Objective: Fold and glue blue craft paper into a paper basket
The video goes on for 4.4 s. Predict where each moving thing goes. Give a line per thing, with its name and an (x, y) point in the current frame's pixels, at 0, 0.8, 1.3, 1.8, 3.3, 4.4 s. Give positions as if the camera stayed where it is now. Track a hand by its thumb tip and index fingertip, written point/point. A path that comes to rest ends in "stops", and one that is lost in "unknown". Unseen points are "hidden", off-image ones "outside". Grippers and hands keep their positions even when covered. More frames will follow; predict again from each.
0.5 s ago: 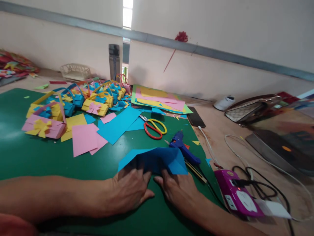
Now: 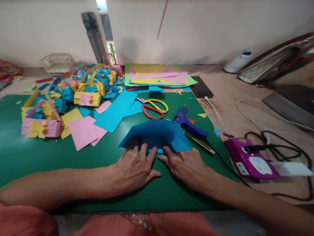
partly folded blue craft paper: (155, 136) (151, 136) (150, 136) (153, 133) (169, 125) (151, 137)
left hand: (159, 172)/(155, 147) (156, 171)/(141, 159) (156, 174)/(157, 160) (163, 179)/(153, 148) (142, 142)/(148, 129) (144, 146)/(150, 138)
right hand: (162, 157)/(162, 150) (162, 161)/(162, 152) (162, 163)/(159, 155) (161, 168)/(167, 170) (169, 138)/(172, 143) (159, 152)/(153, 140)

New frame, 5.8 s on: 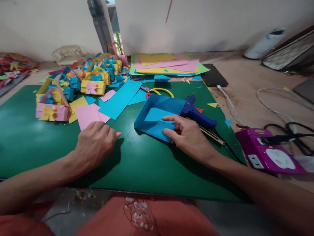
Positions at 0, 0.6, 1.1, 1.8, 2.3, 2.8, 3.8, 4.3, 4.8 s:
partly folded blue craft paper: (158, 117) (162, 122) (163, 121) (163, 121) (160, 119) (160, 118) (154, 119) stops
left hand: (123, 136)/(112, 138) (155, 164)/(153, 147) (156, 168)/(159, 144) (156, 166)/(156, 144) (154, 162)/(159, 146) (155, 165)/(158, 142) (147, 164)/(148, 146) stops
right hand: (164, 129)/(160, 119) (161, 136)/(156, 127) (165, 137)/(163, 124) (174, 154)/(170, 152) (171, 152)/(168, 149) (173, 146)/(168, 145) (158, 143)/(158, 146) (158, 139)/(158, 146) (157, 138)/(159, 144)

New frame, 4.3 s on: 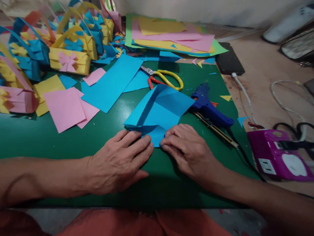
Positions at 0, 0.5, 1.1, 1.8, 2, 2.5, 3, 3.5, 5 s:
left hand: (146, 168)/(153, 146) (147, 169)/(153, 147) (147, 170)/(153, 147) (149, 172)/(156, 147) (150, 171)/(157, 145) (150, 171)/(153, 148) (150, 172)/(153, 148) stops
right hand: (163, 142)/(163, 148) (162, 139)/(164, 145) (161, 138)/(164, 145) (172, 140)/(166, 138) (170, 151)/(159, 142) (168, 142)/(165, 143) (159, 141)/(165, 146) (161, 148)/(165, 151) (168, 152)/(159, 142)

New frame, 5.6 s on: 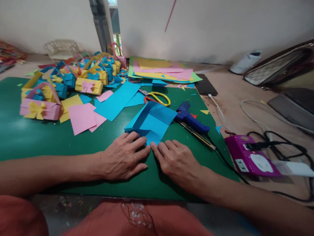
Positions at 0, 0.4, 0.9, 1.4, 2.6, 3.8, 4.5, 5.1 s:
partly folded blue craft paper: (151, 121) (152, 123) (152, 121) (152, 122) (148, 134) (154, 129) (152, 129) (155, 129)
left hand: (147, 167)/(150, 149) (147, 166)/(149, 149) (157, 163)/(159, 146) (154, 157)/(147, 151) (139, 151)/(136, 154) (141, 156)/(132, 155) (141, 154)/(143, 148) (140, 151)/(142, 147)
right hand: (160, 150)/(154, 146) (171, 141)/(165, 139) (170, 137)/(166, 136) (174, 117)/(168, 108) (170, 136)/(165, 129) (161, 136)/(154, 131) (158, 136)/(150, 130) (157, 152)/(149, 147)

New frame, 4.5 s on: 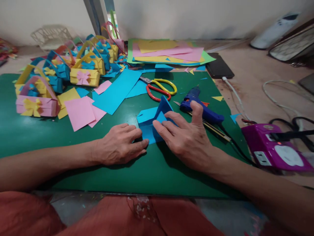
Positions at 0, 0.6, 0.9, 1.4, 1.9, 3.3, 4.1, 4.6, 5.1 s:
left hand: (145, 149)/(148, 143) (144, 147)/(146, 142) (142, 148)/(141, 145) (146, 149)/(141, 149) (151, 150)/(145, 148) (148, 139)/(143, 142) stops
right hand: (164, 130)/(155, 123) (163, 147)/(154, 141) (164, 147)/(155, 142) (163, 146)/(157, 141) (158, 144)/(159, 149) (160, 147)/(156, 154) (159, 155)/(166, 161) (159, 154)/(155, 147) (159, 154)/(157, 151)

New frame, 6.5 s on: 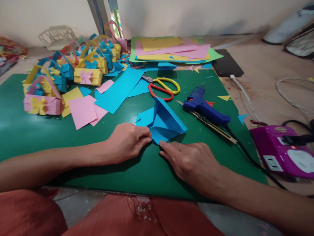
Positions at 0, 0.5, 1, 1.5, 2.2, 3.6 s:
left hand: (149, 138)/(147, 142) (147, 142)/(149, 144) (149, 139)/(149, 143) (150, 137)/(147, 140) (151, 145)/(146, 149) (148, 144)/(147, 147)
right hand: (163, 149)/(161, 147) (163, 151)/(158, 149) (165, 150)/(158, 150) (165, 151)/(159, 150) (165, 141)/(162, 143) (157, 145)/(157, 150)

